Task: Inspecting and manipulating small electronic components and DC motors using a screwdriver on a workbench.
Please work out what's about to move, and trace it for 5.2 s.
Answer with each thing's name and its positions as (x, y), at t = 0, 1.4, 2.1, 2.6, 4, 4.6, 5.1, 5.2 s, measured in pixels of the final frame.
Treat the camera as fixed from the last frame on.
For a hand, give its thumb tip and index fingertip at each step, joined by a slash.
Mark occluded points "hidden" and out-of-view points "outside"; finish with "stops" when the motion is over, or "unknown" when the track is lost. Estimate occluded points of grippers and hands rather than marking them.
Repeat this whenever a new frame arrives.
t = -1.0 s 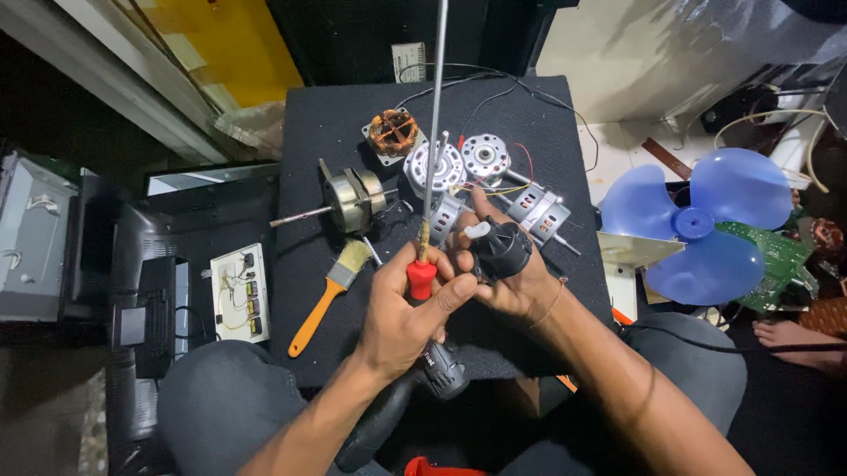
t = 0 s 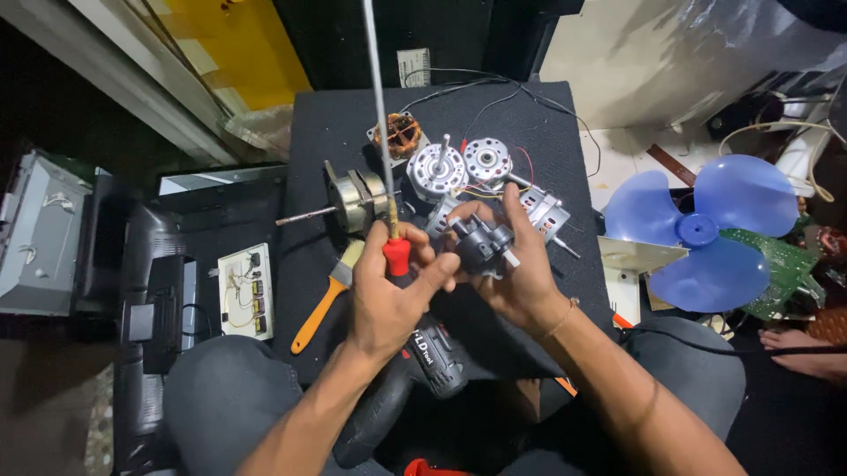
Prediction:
long screwdriver with red handle: (389, 188) (404, 200) (345, 186) (351, 175) (353, 182) (341, 185) (352, 184) (351, 184)
black plastic fan gearbox: (482, 247) (477, 248) (586, 179) (556, 174) (447, 236) (436, 234) (428, 228) (428, 228)
left hand: (452, 257)/(425, 244) (460, 275)/(428, 268) (393, 235)/(395, 255) (391, 224)/(384, 240) (424, 246)/(396, 249) (412, 243)/(384, 249) (431, 251)/(397, 241) (432, 252)/(397, 242)
right hand: (513, 185)/(447, 219) (509, 197)/(467, 220) (618, 150)/(572, 141) (578, 166)/(554, 138) (444, 266)/(447, 207) (448, 254)/(446, 209) (449, 258)/(470, 181) (448, 257)/(470, 182)

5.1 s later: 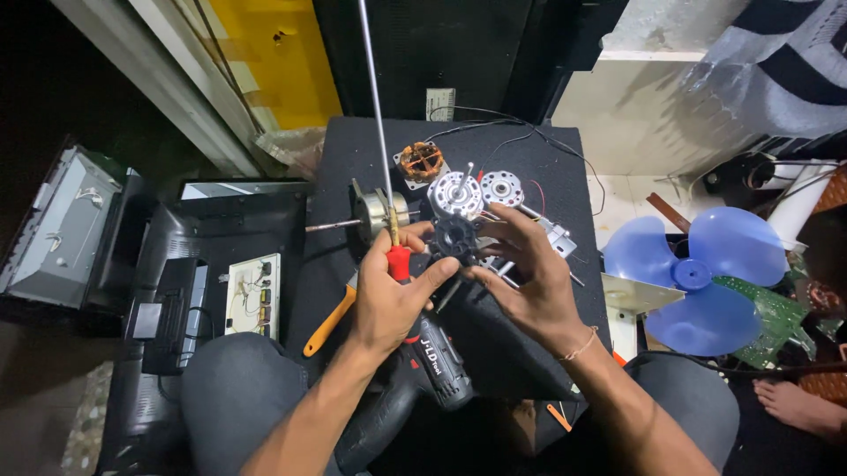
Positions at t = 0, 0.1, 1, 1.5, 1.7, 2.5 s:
black plastic fan gearbox: (454, 239) (454, 240) (473, 254) (468, 260) (463, 263) (459, 245)
left hand: (456, 261)/(423, 250) (456, 262)/(423, 251) (445, 252)/(421, 261) (446, 255)/(420, 263) (439, 256)/(417, 263) (437, 258)/(413, 265)
right hand: (471, 269)/(497, 200) (470, 268)/(497, 200) (456, 274)/(480, 209) (453, 279)/(453, 221) (451, 280)/(449, 224) (458, 274)/(466, 212)

